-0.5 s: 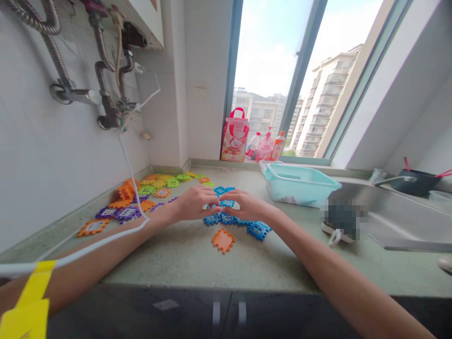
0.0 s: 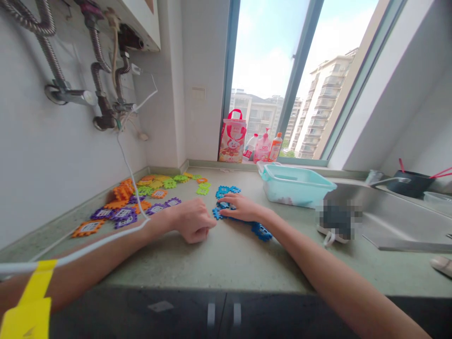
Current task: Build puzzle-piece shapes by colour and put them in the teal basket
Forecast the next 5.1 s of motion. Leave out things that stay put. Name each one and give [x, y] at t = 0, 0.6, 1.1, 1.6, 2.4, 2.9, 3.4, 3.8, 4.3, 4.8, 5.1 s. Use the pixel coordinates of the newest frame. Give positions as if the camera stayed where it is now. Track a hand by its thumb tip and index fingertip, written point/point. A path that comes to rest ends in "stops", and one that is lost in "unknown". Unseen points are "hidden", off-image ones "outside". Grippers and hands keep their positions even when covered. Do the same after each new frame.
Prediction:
blue puzzle piece: hidden hidden [219, 214] [219, 214] [219, 214] [219, 214] [219, 214] [216, 222] [218, 194] hidden hidden
blue puzzle piece: hidden [240, 219] [240, 219] [240, 219] [240, 219] [240, 219] [240, 219] [240, 219] [240, 219] [238, 219] [230, 191]
left hand: [201, 231]/[199, 234] [213, 204]/[215, 194] [209, 202]/[213, 189] [209, 207]/[210, 203] [219, 193]/[221, 187] [219, 201]/[220, 199] [215, 201]/[214, 195] [210, 228]/[217, 218] [218, 202]/[214, 193] [224, 209]/[220, 191] [224, 212]/[224, 189]
right hand: [217, 214]/[214, 204] [232, 195]/[231, 189] [230, 201]/[226, 203] [227, 210]/[223, 206] [238, 210]/[234, 205] [238, 208]/[234, 200] [223, 205]/[219, 199] [223, 209]/[221, 201] [227, 211]/[227, 195] [242, 227]/[237, 217] [230, 200]/[229, 193]

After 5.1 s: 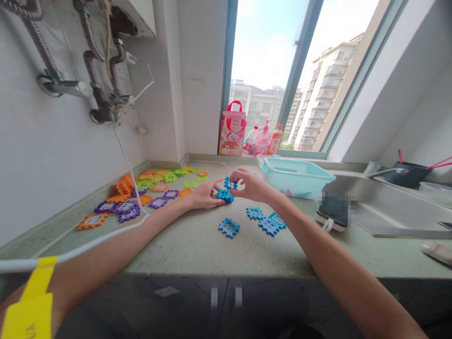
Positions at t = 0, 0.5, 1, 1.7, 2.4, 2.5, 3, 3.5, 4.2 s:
blue puzzle piece: [254, 213] [253, 213] [243, 191] hidden hidden hidden hidden hidden hidden
small bunch of blue puzzle pieces: [272, 224] [272, 224] [272, 224] [272, 224] [261, 221] [255, 211] [242, 187] [239, 189] hidden
right hand: [231, 193]/[230, 186] [244, 214]/[241, 202] [241, 197]/[239, 190] [241, 198]/[243, 195] [254, 225]/[253, 215] [247, 214]/[248, 209] [235, 188]/[237, 188] [239, 189]/[236, 182] [225, 186]/[223, 187]

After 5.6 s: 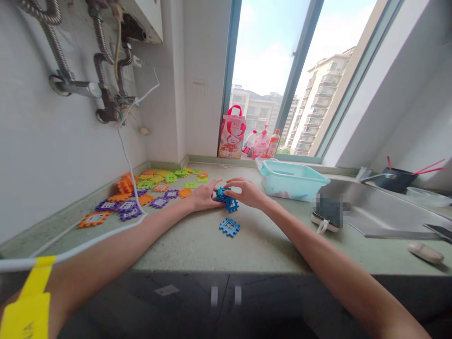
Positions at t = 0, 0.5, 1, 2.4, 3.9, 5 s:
left hand: [226, 206]/[224, 180] [224, 205]/[223, 179] [226, 206]/[224, 180] [226, 213]/[227, 181] [215, 216]/[222, 187] [216, 216]/[221, 192]
right hand: [226, 192]/[224, 189] [235, 206]/[238, 199] [229, 186]/[229, 185] [227, 200]/[223, 186] [234, 204]/[221, 191] unknown

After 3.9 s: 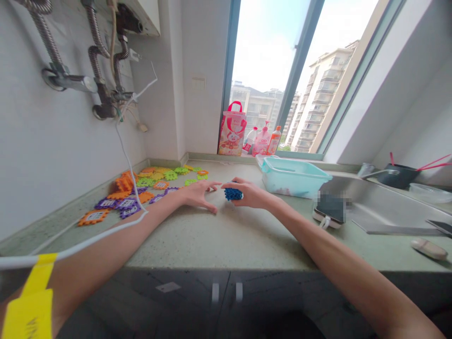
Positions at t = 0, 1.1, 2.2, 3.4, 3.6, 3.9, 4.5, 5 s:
stack of blue puzzle pieces: [233, 194] hidden [302, 172] stops
purple puzzle piece: hidden hidden hidden [165, 222] [198, 218] [202, 219] stops
left hand: [215, 213]/[223, 184] [217, 213]/[222, 189] [163, 187]/[156, 183] [154, 231]/[161, 225] [190, 226]/[197, 216] [186, 202]/[186, 189] [154, 197]/[144, 194] [163, 208]/[163, 198]

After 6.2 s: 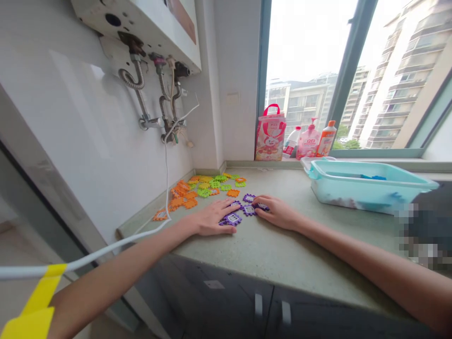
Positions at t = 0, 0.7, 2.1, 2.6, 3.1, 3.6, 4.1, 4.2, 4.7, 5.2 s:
purple puzzle piece: [232, 219] [264, 230] [264, 230] [264, 230] [264, 230] [264, 230] [264, 230] [264, 230] [263, 233] hidden
purple puzzle piece: [249, 210] [287, 223] [287, 223] [287, 223] [287, 223] [302, 229] hidden hidden hidden hidden
purple puzzle piece: [249, 199] [249, 199] [249, 199] [268, 206] hidden hidden hidden hidden hidden hidden
small stack of purple puzzle pieces: hidden [248, 219] [251, 217] [252, 208] [255, 208] [253, 205] [255, 208] stops
stack of purple puzzle pieces: [261, 204] [292, 213] [286, 199] [275, 204] [287, 199] [298, 222] [284, 218] [277, 222] [269, 229] [274, 222]
left hand: [237, 234]/[243, 208] [250, 208]/[255, 207] [250, 225]/[253, 214] [250, 216]/[257, 206] [255, 217]/[259, 207] [251, 212]/[256, 201] [254, 215]/[256, 204] [254, 215]/[256, 205] [256, 217]/[258, 206] [258, 219]/[255, 208]
right hand: [258, 210]/[253, 207] [303, 218]/[285, 213] [285, 203]/[283, 196] [271, 209]/[268, 204] [286, 203]/[284, 197] [301, 234]/[301, 224] [290, 229]/[283, 219] [280, 233]/[274, 220] [268, 242]/[263, 227] [278, 234]/[271, 221]

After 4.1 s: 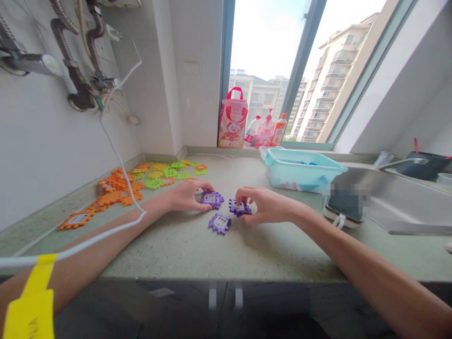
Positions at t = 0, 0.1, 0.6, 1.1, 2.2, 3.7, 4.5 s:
stack of purple puzzle pieces: [240, 207] [233, 213] [225, 221] [230, 213] [226, 204] hidden hidden
left hand: [211, 208]/[214, 195] [211, 207]/[213, 196] [213, 209]/[216, 196] [215, 211]/[213, 199] [207, 198]/[213, 185] [207, 195]/[208, 195] [143, 175]/[150, 174]
right hand: [245, 218]/[239, 208] [236, 224]/[231, 211] [224, 235]/[219, 220] [234, 226]/[227, 212] [225, 213]/[221, 201] [287, 157]/[293, 160] [223, 217]/[214, 215]

